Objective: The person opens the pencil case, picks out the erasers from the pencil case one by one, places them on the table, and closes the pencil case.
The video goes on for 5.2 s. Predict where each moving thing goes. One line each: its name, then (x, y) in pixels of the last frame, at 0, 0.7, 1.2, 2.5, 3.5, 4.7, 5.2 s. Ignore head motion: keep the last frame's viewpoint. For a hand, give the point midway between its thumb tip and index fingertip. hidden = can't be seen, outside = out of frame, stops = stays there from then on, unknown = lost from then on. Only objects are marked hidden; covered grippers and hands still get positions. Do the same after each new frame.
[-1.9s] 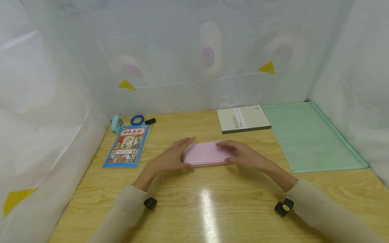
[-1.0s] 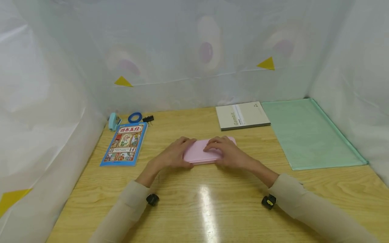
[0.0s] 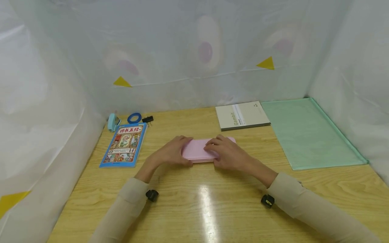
pink pencil case: (208, 150) (207, 147) (207, 146) (210, 152) (209, 142) stops
left hand: (195, 151) (193, 145) (192, 144) (194, 153) (186, 143) stops
right hand: (212, 155) (213, 150) (214, 148) (236, 147) (233, 122) (225, 142) (221, 144)

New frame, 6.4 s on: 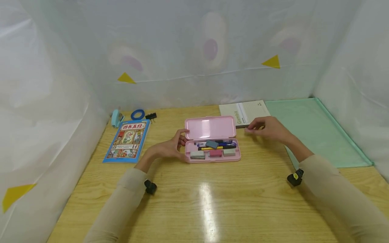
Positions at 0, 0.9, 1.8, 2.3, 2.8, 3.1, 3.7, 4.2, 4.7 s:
dark blue eraser: (212, 144) (212, 144) (212, 144) (223, 139) (253, 130) (261, 129) (263, 131) stops
right hand: (250, 131) (235, 135) (213, 146) (227, 140) (256, 131) (265, 129) (262, 130) (239, 142) (231, 152)

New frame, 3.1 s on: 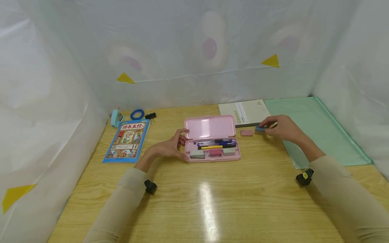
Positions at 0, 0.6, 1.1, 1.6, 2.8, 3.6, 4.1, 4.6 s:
pale green eraser: (229, 151) (229, 151) (229, 151) (229, 151) (247, 136) (248, 140) stops
right hand: (264, 129) (261, 130) (239, 142) (231, 152) (250, 137) (245, 139) (233, 152) (233, 154)

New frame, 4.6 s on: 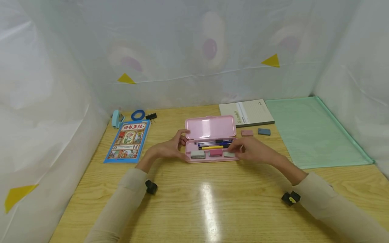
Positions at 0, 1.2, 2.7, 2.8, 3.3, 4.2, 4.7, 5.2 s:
pale green printed eraser: (229, 155) (229, 155) (268, 145) (268, 145) (265, 142) stops
right hand: (234, 154) (232, 152) (268, 133) (268, 137) (265, 142) (228, 148) (218, 153) (220, 153)

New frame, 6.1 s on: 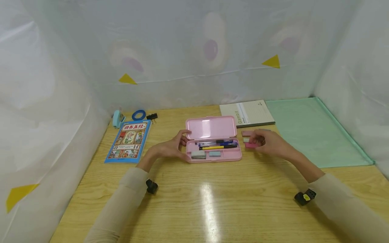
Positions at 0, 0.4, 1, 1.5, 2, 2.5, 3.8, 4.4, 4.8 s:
light blue eraser: (215, 154) (215, 154) (215, 154) (215, 154) (214, 155) (214, 157) (248, 148) (267, 148) (267, 148)
right hand: (254, 146) (256, 149) (249, 147) (230, 153) (218, 158) (218, 157) (252, 146) (271, 145) (271, 145)

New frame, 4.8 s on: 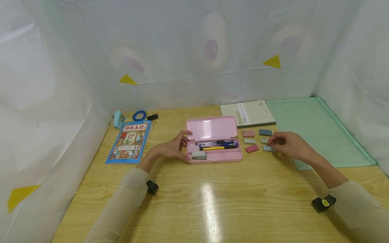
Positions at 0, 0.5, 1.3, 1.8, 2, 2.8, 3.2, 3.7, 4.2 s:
white eraser: (199, 154) (199, 154) (199, 154) (198, 154) (199, 155) (227, 147) (251, 151) (254, 157) hidden
right hand: (272, 145) (257, 141) (206, 151) (202, 155) (202, 156) (231, 149) (254, 151) (258, 156) (240, 156)

